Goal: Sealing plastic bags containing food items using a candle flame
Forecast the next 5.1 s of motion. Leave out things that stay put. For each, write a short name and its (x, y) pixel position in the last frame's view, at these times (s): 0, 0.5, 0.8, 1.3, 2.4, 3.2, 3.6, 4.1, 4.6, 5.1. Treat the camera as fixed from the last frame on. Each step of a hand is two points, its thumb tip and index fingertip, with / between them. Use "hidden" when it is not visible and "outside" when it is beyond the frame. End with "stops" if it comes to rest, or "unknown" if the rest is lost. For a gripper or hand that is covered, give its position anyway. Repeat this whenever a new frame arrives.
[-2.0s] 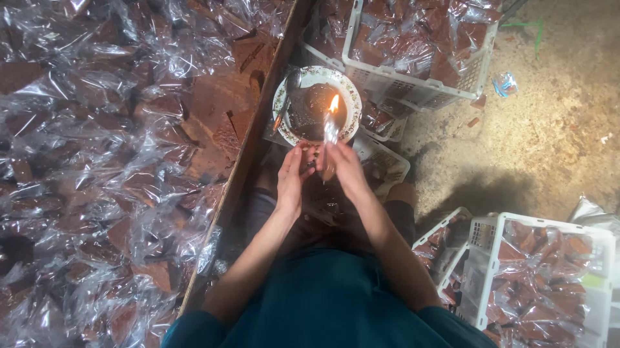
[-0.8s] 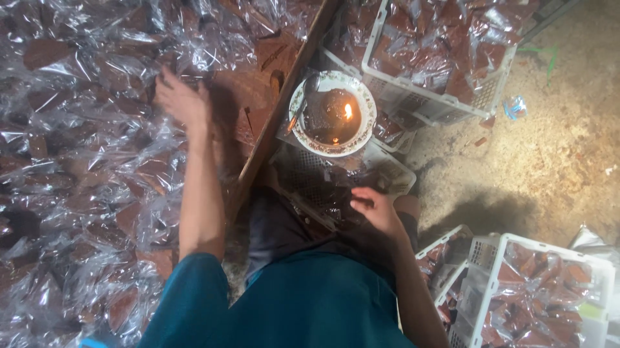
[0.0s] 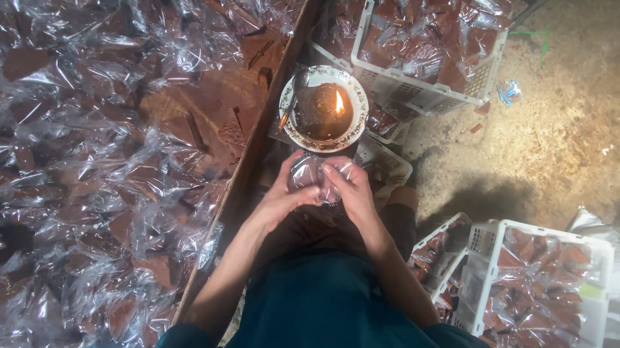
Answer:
clear bag with brown food wedge: (315, 177) (336, 186) (340, 178) (329, 193) (330, 174) (340, 148) (332, 154) (348, 180) hidden hidden
clear bag with brown food wedge: hidden hidden hidden hidden hidden hidden hidden hidden (155, 132) (301, 158)
left hand: (320, 194)/(303, 152) (354, 220)/(341, 167) (328, 179)/(339, 173) (327, 166)/(327, 184) (324, 167)/(331, 167) (307, 150)/(323, 154) (319, 160)/(331, 159) (299, 160)/(297, 146) (191, 136)/(152, 104) (309, 173)/(298, 147)
right hand: (324, 168)/(322, 165) (334, 167)/(342, 139) (362, 155)/(394, 123) (348, 172)/(355, 171) (335, 170)/(331, 155) (342, 130)/(333, 134) (327, 153)/(323, 151) (345, 177)/(350, 162) (341, 189)/(337, 180) (325, 180)/(322, 154)

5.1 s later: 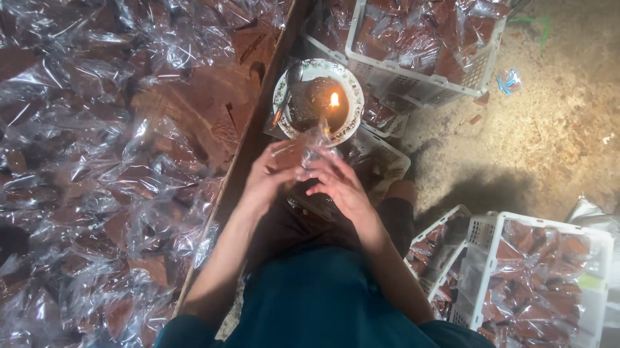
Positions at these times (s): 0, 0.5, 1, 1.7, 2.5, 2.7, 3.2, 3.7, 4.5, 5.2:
clear bag with brown food wedge: (294, 155) (328, 173) (318, 189) (315, 166) (323, 162) (330, 171) hidden hidden hidden hidden
clear bag with brown food wedge: (174, 147) (174, 147) (174, 147) (174, 147) (174, 147) (174, 147) (181, 151) (312, 202) (317, 196) (318, 160)
left hand: (302, 170)/(290, 144) (324, 179)/(324, 166) (318, 194)/(316, 194) (306, 162)/(308, 160) (312, 162)/(320, 162) (314, 174)/(314, 164) (209, 159)/(186, 149) (313, 182)/(313, 192) (325, 199)/(325, 198) (311, 155)/(324, 166)
right hand: (318, 177)/(315, 150) (332, 160)/(346, 165) (350, 179)/(349, 177) (335, 165)/(329, 149) (321, 161)/(325, 131) (326, 165)/(329, 149) (329, 187)/(323, 175) (309, 187)/(309, 177) (328, 186)/(319, 173) (327, 137)/(320, 136)

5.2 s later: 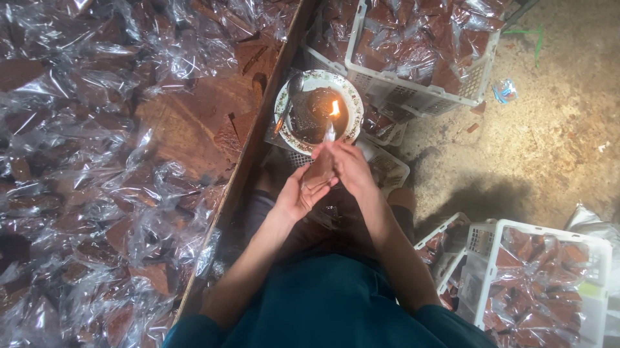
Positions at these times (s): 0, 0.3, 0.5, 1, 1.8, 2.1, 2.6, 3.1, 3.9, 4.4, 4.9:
clear bag with brown food wedge: (320, 166) (330, 148) (312, 163) hidden hidden hidden hidden hidden hidden hidden hidden
clear bag with brown food wedge: hidden hidden hidden hidden (107, 158) (275, 180) (306, 172) (319, 225) (316, 196) (318, 176) (330, 152)
left hand: (312, 162)/(325, 172) (315, 161)/(330, 167) (304, 162)/(312, 164) (232, 158)/(233, 150) (126, 150)/(87, 139) (255, 151)/(265, 153) (308, 177)/(297, 169) (325, 215)/(328, 217) (320, 197)/(320, 188) (310, 174)/(312, 171) (316, 170)/(331, 173)
right hand: (328, 144)/(321, 143) (334, 124)/(329, 128) (320, 157)/(322, 149) (337, 187)/(333, 177) (318, 203)/(313, 201) (282, 224)/(294, 166) (337, 173)/(332, 173) (322, 199)/(321, 202) (338, 188)/(332, 175) (331, 168)/(327, 156) (333, 135)/(325, 140)

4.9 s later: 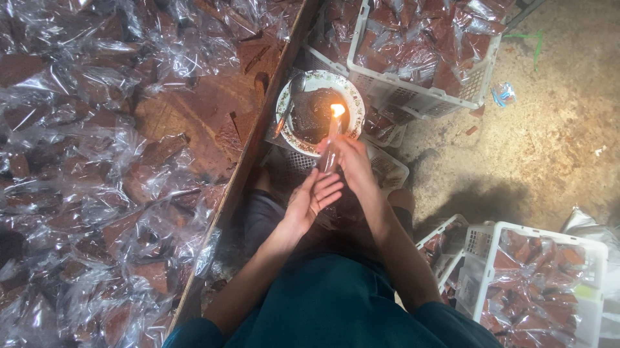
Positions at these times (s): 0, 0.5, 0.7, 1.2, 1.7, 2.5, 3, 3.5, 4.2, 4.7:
clear bag with brown food wedge: (330, 153) (332, 180) hidden hidden hidden hidden hidden hidden hidden hidden
clear bag with brown food wedge: (161, 153) (161, 153) (164, 149) (170, 138) (309, 197) (316, 200) (319, 175) (335, 153) hidden hidden
clear bag with brown food wedge: hidden hidden hidden hidden (145, 182) (145, 182) (145, 182) (145, 182) (145, 182) (158, 163)
left hand: (316, 170)/(331, 174) (307, 180)/(305, 166) (198, 152)/(192, 137) (207, 137)/(167, 135) (320, 184)/(312, 189) (322, 199)/(320, 190) (312, 172)/(322, 176) (321, 171)/(339, 179) (219, 161)/(214, 149) (181, 161)/(157, 158)
right hand: (333, 135)/(326, 140) (323, 176)/(324, 166) (335, 188)/(337, 168) (317, 197)/(315, 187) (330, 165)/(325, 176) (333, 189)/(326, 185) (320, 171)/(309, 166) (331, 133)/(337, 137) (339, 191)/(332, 170) (323, 201)/(318, 191)

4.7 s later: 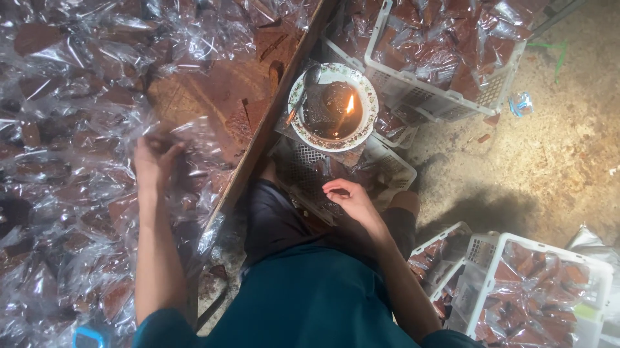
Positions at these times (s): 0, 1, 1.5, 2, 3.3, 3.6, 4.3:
clear bag with brown food wedge: (167, 145) (324, 204) (318, 189) (328, 171) hidden hidden hidden
clear bag with brown food wedge: hidden (218, 161) (218, 161) (218, 161) (218, 161) (218, 151) (310, 187)
left hand: (189, 145)/(166, 140) (333, 215)/(316, 201) (323, 187)/(322, 177) (324, 166)/(328, 169) (218, 172)/(220, 149) (224, 168)/(210, 144) (320, 178)/(312, 175)
right hand: (328, 197)/(323, 187) (330, 167)/(329, 176) (338, 182)/(334, 179) (329, 156)/(318, 151) (334, 192)/(332, 185) (321, 203)/(319, 197) (318, 178)/(317, 165)

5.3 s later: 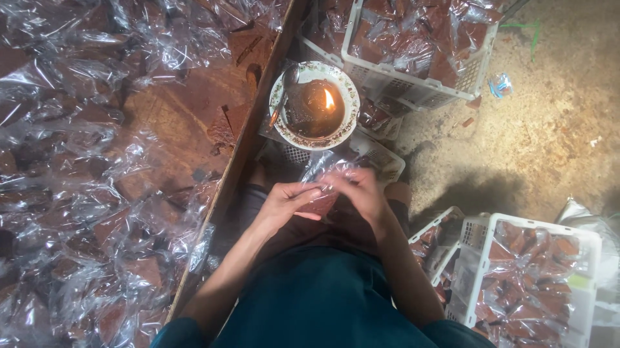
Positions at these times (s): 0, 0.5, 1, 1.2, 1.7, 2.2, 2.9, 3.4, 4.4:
clear bag with brown food wedge: (320, 191) (312, 192) (313, 167) (326, 146) (317, 163) hidden hidden hidden hidden
clear bag with brown food wedge: hidden hidden hidden hidden hidden hidden (240, 159) (301, 171) (313, 227)
left hand: (319, 193)/(322, 186) (315, 189)/(313, 179) (308, 165)/(310, 169) (308, 164)/(331, 173) (306, 159)/(313, 155) (205, 183)/(197, 174) (209, 145)/(211, 142) (295, 160)/(295, 160) (316, 225)/(314, 223)
right hand: (315, 174)/(318, 170) (331, 175)/(326, 175) (318, 159)/(306, 155) (329, 122)/(322, 126) (315, 154)/(322, 128) (340, 193)/(335, 179) (296, 197)/(298, 171) (311, 176)/(315, 167) (312, 211)/(302, 209)

